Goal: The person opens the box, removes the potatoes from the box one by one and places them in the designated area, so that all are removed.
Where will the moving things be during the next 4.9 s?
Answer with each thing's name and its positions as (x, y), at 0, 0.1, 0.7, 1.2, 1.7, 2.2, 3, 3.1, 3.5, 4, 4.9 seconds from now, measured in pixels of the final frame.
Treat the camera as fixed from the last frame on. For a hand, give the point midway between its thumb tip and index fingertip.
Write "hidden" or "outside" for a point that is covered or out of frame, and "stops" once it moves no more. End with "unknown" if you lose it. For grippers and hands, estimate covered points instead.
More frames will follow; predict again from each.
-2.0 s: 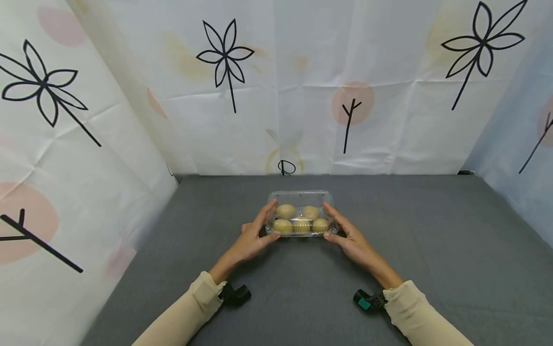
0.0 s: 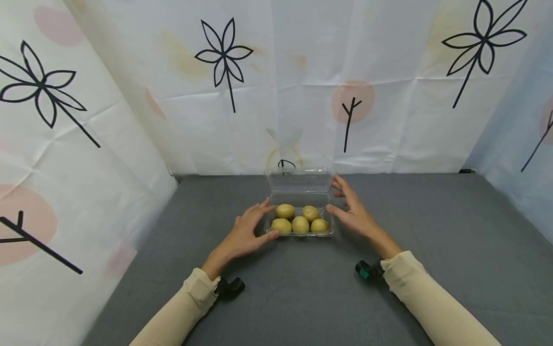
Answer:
right hand: (329, 190) (329, 187) (328, 182) (327, 184) (327, 188) (329, 187) (321, 213) (320, 216) (317, 223) (314, 224) (310, 226)

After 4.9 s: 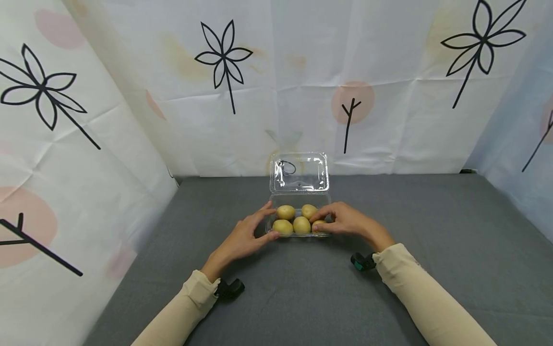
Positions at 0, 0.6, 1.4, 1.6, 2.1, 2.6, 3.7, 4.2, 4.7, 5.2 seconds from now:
small yellow potato: (319, 227) (318, 226) (321, 223) (321, 223) (320, 223) (320, 221) (304, 229) (296, 239) (285, 265) (280, 280)
right hand: (310, 227) (310, 227) (315, 222) (316, 221) (316, 220) (315, 218) (299, 228) (290, 239) (277, 266) (271, 282)

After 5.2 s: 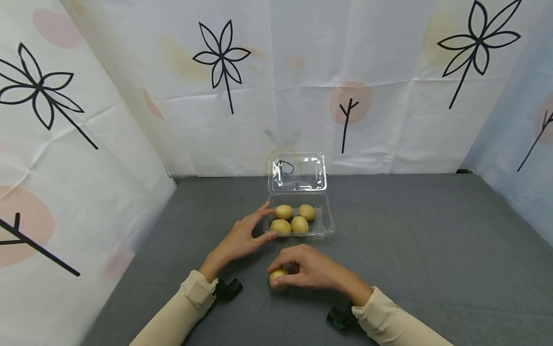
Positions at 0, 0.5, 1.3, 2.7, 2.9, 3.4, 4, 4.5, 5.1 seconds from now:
small yellow potato: (278, 280) (279, 272) (278, 268) stops
right hand: (268, 281) (269, 272) (271, 271) (270, 266) (270, 264) (272, 255) (276, 247) (286, 234) (295, 224)

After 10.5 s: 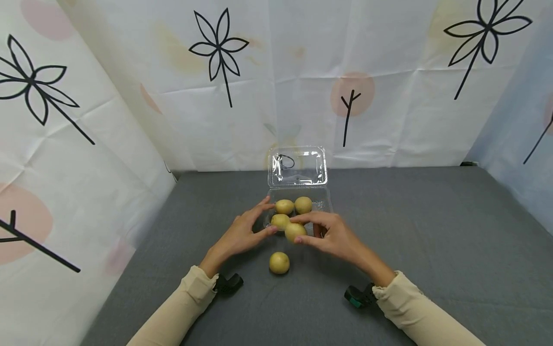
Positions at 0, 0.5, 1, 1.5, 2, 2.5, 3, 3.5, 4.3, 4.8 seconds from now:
small yellow potato: (295, 233) (294, 238) (292, 243) (291, 251) (291, 272) (285, 290) (285, 292) (280, 285) (279, 275) (278, 276)
right hand: (293, 233) (292, 238) (290, 242) (288, 250) (287, 270) (281, 289) (282, 296) (277, 288) (275, 276) (275, 277)

